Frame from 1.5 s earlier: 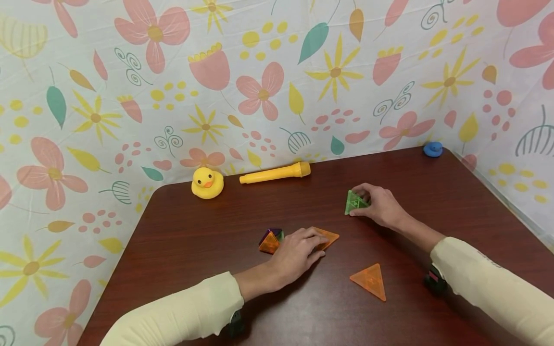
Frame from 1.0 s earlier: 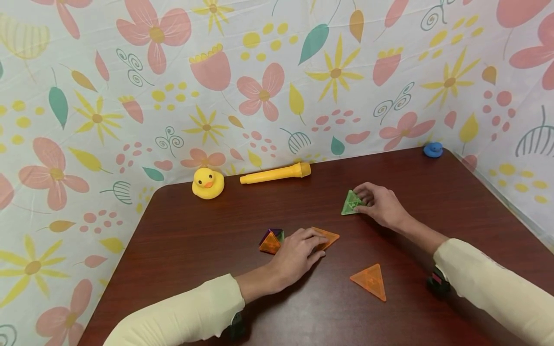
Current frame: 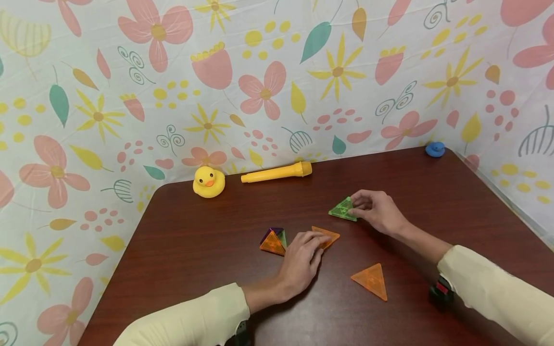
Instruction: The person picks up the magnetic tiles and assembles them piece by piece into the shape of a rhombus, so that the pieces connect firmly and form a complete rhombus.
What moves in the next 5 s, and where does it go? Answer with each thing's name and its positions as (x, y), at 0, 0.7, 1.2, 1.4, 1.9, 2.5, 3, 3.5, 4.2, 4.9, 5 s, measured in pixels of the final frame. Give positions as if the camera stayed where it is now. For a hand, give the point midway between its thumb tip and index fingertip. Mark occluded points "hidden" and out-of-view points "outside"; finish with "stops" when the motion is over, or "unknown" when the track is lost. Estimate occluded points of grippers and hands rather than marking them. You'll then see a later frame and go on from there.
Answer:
green triangular magnetic tile: (344, 210) (334, 216) (328, 221) (327, 222) stops
right hand: (358, 208) (347, 215) (341, 220) (341, 223) (340, 224) (339, 224) (339, 224) (342, 225) (357, 248) (368, 274) (371, 276)

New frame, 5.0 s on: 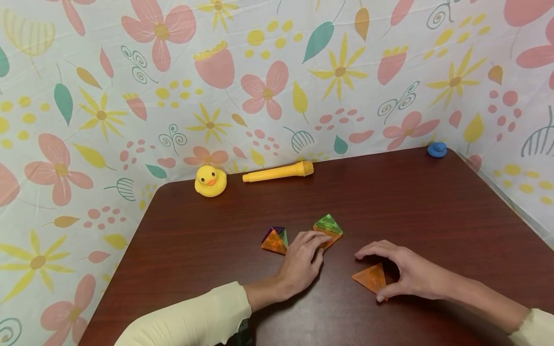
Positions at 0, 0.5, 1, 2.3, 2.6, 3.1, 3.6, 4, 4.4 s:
orange triangular magnetic tile: (372, 279) (372, 277) (372, 272) (364, 256) (363, 254) (360, 249) (354, 242) (345, 237) (340, 236)
right hand: (373, 276) (376, 283) (371, 280) (376, 257) (376, 255) (371, 253) (365, 245) (358, 239) (352, 238)

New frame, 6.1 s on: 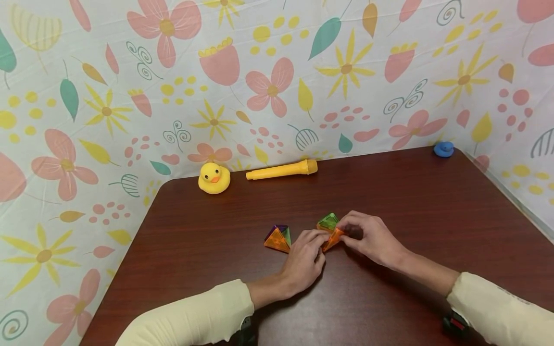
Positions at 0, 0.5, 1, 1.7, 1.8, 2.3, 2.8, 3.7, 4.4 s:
right hand: (345, 237) (346, 235) (349, 231) (344, 222) (344, 222) (343, 223) (343, 225) (334, 234) (333, 236)

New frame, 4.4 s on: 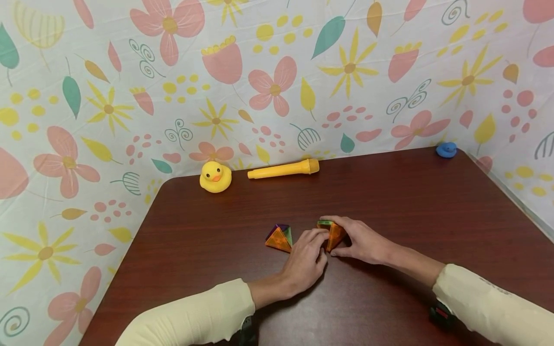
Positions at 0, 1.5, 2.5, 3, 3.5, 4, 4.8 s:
left hand: (336, 243) (299, 219) (287, 233) (287, 236) (286, 237) (288, 238) (296, 238)
right hand: (335, 236) (337, 235) (343, 231) (346, 231) unknown

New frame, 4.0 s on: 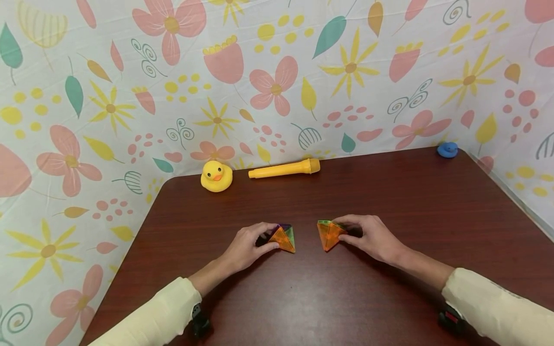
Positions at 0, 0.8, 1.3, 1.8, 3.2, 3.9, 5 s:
orange triangular magnetic tile: (333, 234) (327, 235) (324, 236) stops
purple, orange and green magnetic tile pyramid: (283, 237) (291, 237) (296, 237) stops
left hand: (289, 237) (297, 237) (301, 237) (306, 237) (310, 238) (314, 238) (306, 238)
right hand: (345, 231) (340, 233) (337, 234) (334, 235) (323, 238) (320, 238) (336, 236)

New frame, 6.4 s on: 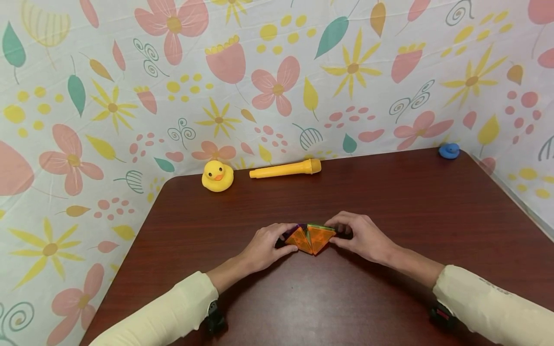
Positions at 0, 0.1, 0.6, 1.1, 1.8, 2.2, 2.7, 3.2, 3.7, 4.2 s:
right hand: (337, 235) (336, 234) (332, 235) (319, 239) stops

